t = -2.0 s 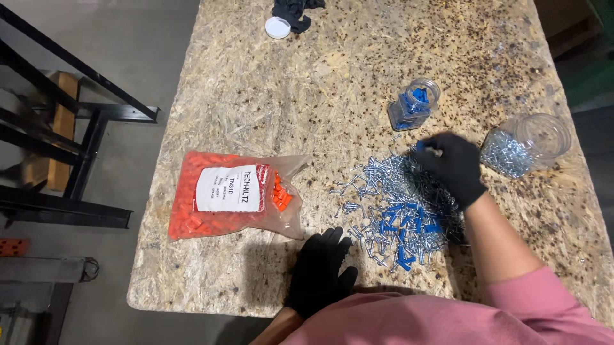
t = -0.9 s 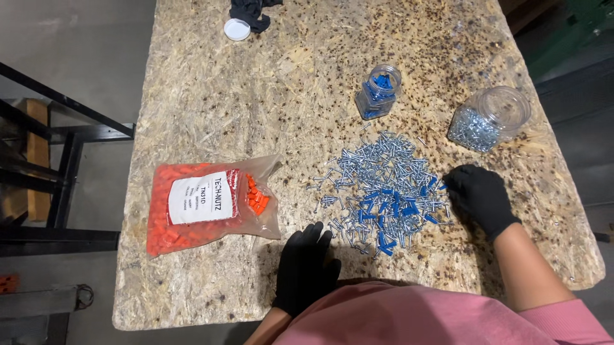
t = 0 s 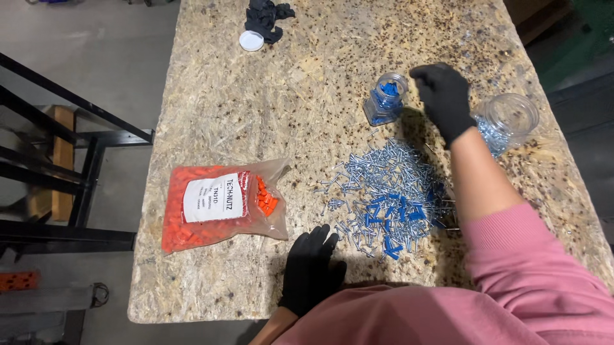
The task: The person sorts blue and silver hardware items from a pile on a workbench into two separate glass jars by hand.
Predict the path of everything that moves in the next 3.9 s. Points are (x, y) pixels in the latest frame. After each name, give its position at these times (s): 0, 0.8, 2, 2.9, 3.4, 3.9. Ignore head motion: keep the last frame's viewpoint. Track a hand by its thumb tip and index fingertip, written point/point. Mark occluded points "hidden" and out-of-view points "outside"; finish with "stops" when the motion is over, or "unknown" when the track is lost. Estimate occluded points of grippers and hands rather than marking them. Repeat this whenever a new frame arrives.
right hand: (417, 89)/(412, 82) (433, 183)/(437, 176) (384, 224)/(386, 219) (413, 183)/(408, 170) (390, 208)/(396, 203) (406, 112)/(416, 103)

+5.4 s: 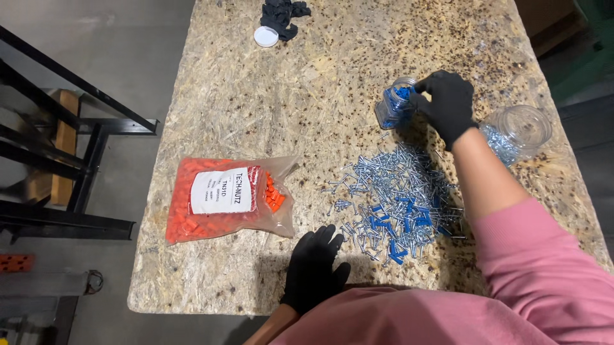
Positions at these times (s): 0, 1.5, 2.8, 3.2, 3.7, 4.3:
right hand: (408, 98)/(416, 92) (397, 201)/(404, 200) (442, 174)/(443, 165) (437, 213)/(434, 204) (438, 124)/(438, 116) (414, 189)/(412, 184)

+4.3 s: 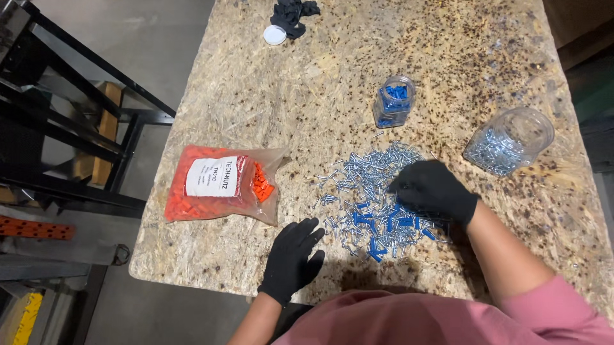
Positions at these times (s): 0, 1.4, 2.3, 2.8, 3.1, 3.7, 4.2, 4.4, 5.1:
blue plastic wall anchor: (362, 206) (362, 206) hidden hidden hidden (367, 178) (367, 178) (369, 177) (388, 146)
right hand: (401, 189)/(400, 183) (414, 99)/(413, 96) (363, 207)/(369, 214) (359, 203)/(366, 201) (360, 206)/(365, 200) (366, 186)/(372, 187) (370, 186)/(375, 187) (371, 186)/(378, 188) (385, 157)/(390, 152)

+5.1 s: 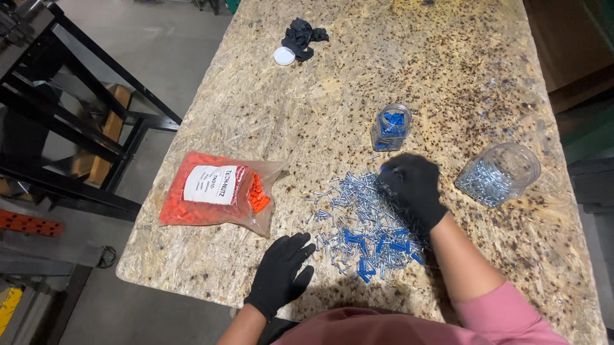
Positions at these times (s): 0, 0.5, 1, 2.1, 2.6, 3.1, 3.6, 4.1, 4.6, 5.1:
blue plastic wall anchor: hidden hidden hidden hidden hidden hidden (351, 224) (351, 224) (364, 186) (377, 148)
right hand: (380, 179)/(385, 174) (404, 113)/(401, 101) (347, 234)/(349, 231) (388, 149)/(389, 143) (357, 195)/(363, 191) (341, 239)/(355, 240) (399, 133)/(401, 130) (366, 201)/(367, 196) (346, 224)/(352, 225) (377, 164)/(380, 154)

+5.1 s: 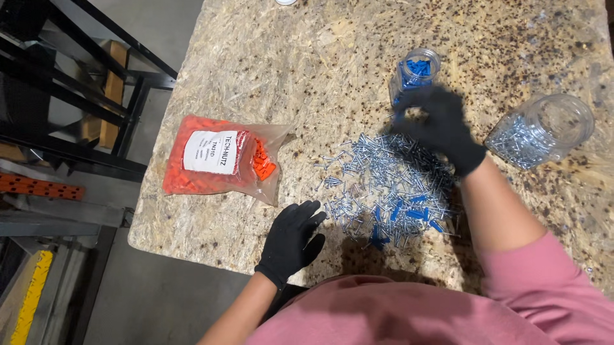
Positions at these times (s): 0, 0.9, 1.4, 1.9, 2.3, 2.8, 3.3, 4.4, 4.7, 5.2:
blue plastic wall anchor: hidden (414, 197) (435, 114) hidden hidden hidden hidden hidden hidden hidden
blue plastic wall anchor: hidden hidden hidden hidden hidden hidden (392, 213) (415, 128) (423, 64) hidden
blue plastic wall anchor: hidden (376, 212) (376, 212) (376, 212) (376, 212) (376, 212) (376, 212) (376, 212) (376, 212) (382, 199)
right hand: (395, 123)/(399, 111) (414, 205)/(415, 196) (427, 124)/(436, 117) (400, 155)/(400, 148) (403, 205)/(399, 198) (398, 188)/(398, 180) (433, 62)/(427, 52) (416, 139)/(427, 135) (431, 68)/(429, 64) (374, 215)/(378, 212)

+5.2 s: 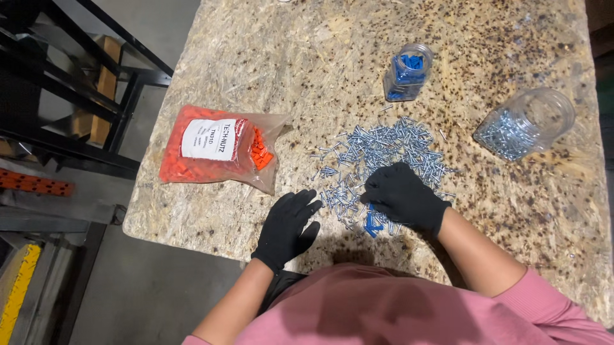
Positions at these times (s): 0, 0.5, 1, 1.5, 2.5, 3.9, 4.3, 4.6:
blue plastic wall anchor: (377, 188) (383, 174) (390, 158) hidden hidden hidden hidden hidden
blue plastic wall anchor: hidden hidden hidden hidden hidden (414, 201) (422, 150) (416, 57)
right hand: (370, 202)/(373, 200) (367, 205)/(378, 206) (387, 161)/(393, 152) (437, 73)/(435, 67) (407, 209)/(409, 200) (413, 208)/(419, 202) (427, 140)/(433, 136) (424, 54)/(430, 62)

